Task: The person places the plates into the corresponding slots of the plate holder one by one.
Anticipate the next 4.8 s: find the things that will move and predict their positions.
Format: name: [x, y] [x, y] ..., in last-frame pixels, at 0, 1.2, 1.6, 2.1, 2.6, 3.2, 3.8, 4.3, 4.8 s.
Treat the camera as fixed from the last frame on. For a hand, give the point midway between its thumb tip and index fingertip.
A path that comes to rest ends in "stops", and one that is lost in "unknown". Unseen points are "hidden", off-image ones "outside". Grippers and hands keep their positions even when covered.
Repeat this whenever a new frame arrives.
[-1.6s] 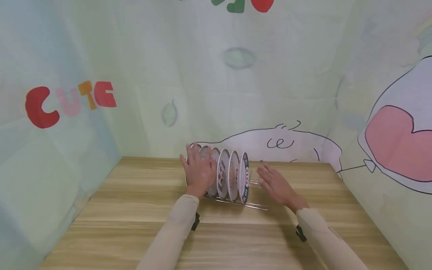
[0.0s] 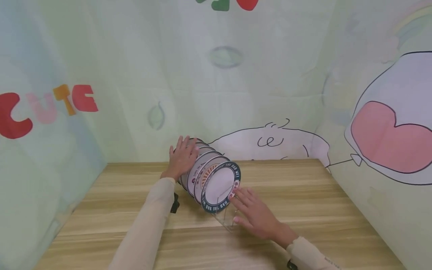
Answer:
left hand: [190, 142] [186, 147] [189, 159] [192, 162] [192, 162] [195, 161] [196, 161] [197, 160] [200, 158]
right hand: [224, 205] [222, 205] [217, 202] [215, 204] [210, 210] [207, 214] [208, 215] [209, 214] [211, 209]

